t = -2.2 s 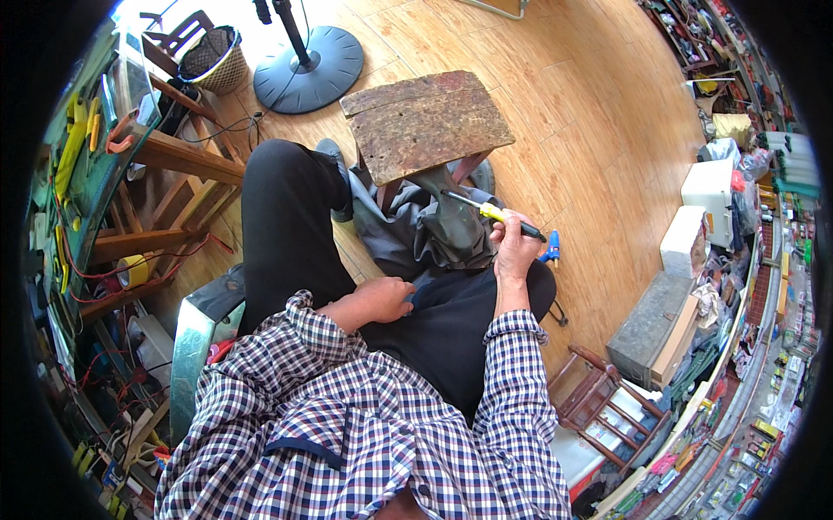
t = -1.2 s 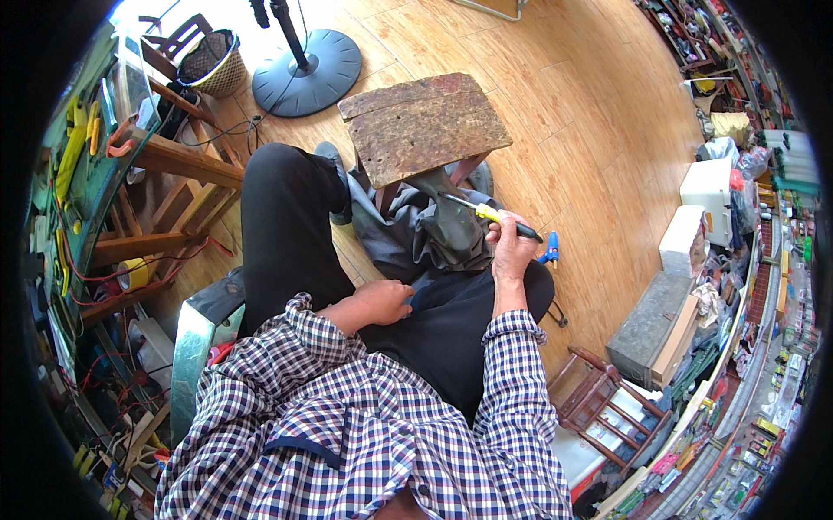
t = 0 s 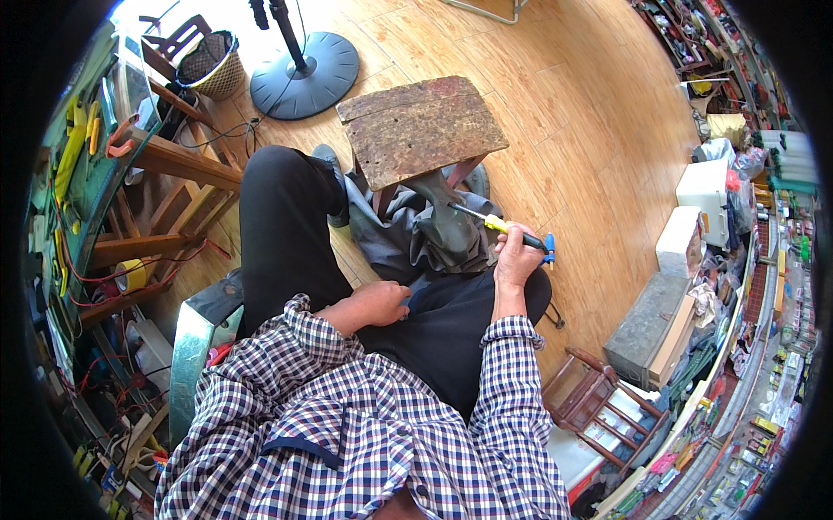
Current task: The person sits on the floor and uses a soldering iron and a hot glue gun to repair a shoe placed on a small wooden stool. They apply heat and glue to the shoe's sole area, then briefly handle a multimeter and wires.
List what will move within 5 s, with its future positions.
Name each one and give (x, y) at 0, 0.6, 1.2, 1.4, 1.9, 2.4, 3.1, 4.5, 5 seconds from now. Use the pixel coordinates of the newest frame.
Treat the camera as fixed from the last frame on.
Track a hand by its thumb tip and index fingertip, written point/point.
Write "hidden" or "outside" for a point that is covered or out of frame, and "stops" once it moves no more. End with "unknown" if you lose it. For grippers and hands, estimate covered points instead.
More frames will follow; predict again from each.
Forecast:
yellow and black soldering iron: (500, 225) (489, 220) (493, 224) (495, 225) (495, 220) (489, 229) (424, 230) (368, 250) (402, 245)
blue hot glue gun: (549, 248) (549, 248) (549, 248) (549, 248) (549, 248) (549, 248) (549, 248) (548, 249) (585, 236)
left hand: (405, 311)/(407, 295) (405, 313)/(407, 296) (404, 312)/(406, 296) (405, 313)/(407, 296) (405, 313)/(407, 297) (410, 310)/(412, 296) (431, 224)/(449, 232) (385, 259)/(370, 278) (420, 254)/(408, 268)
right hand: (514, 225)/(508, 223) (501, 221)/(496, 219) (506, 224)/(501, 221) (509, 224)/(504, 222) (510, 221)/(504, 219) (506, 228)/(500, 226) (424, 283)/(423, 258) (534, 261)/(530, 261) (576, 255)/(567, 245)

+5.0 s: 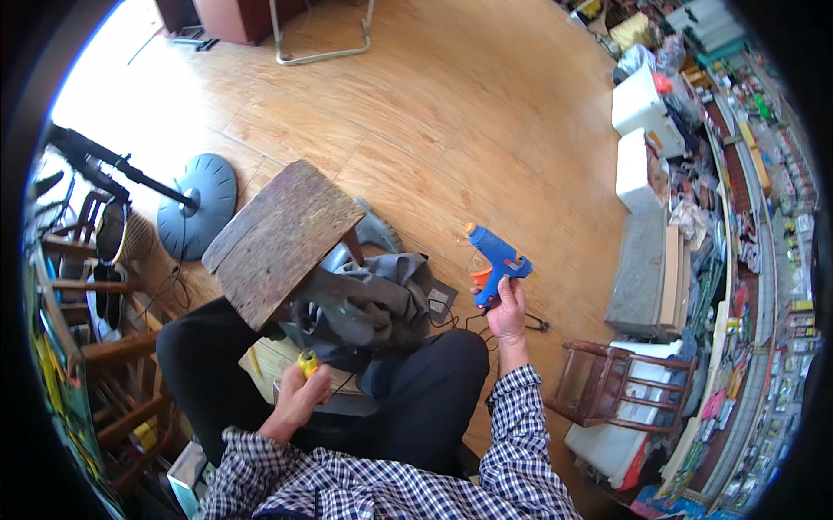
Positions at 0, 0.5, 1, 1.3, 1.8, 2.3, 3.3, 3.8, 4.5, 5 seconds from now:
yellow and black soldering iron: (308, 364) (354, 295) (349, 323) (345, 323) (364, 333) (299, 365) (342, 364) (352, 371) stops
blue hot glue gun: (500, 261) (432, 297) (396, 316) (386, 315) (373, 315) (390, 309) (374, 303) stops
left hand: (327, 366)/(324, 381) (381, 290)/(384, 278) (370, 318)/(368, 304) (361, 322)/(357, 306) (377, 329)/(381, 317) (317, 360)/(324, 353) (358, 371)/(361, 376) (365, 381)/(367, 387) stops
right hand: (506, 278)/(495, 268) (451, 303)/(443, 288) (419, 316)/(416, 301) (408, 315)/(406, 303) (398, 318)/(398, 303) (404, 321)/(398, 300) (394, 313)/(391, 303) (391, 311)/(390, 308) stops

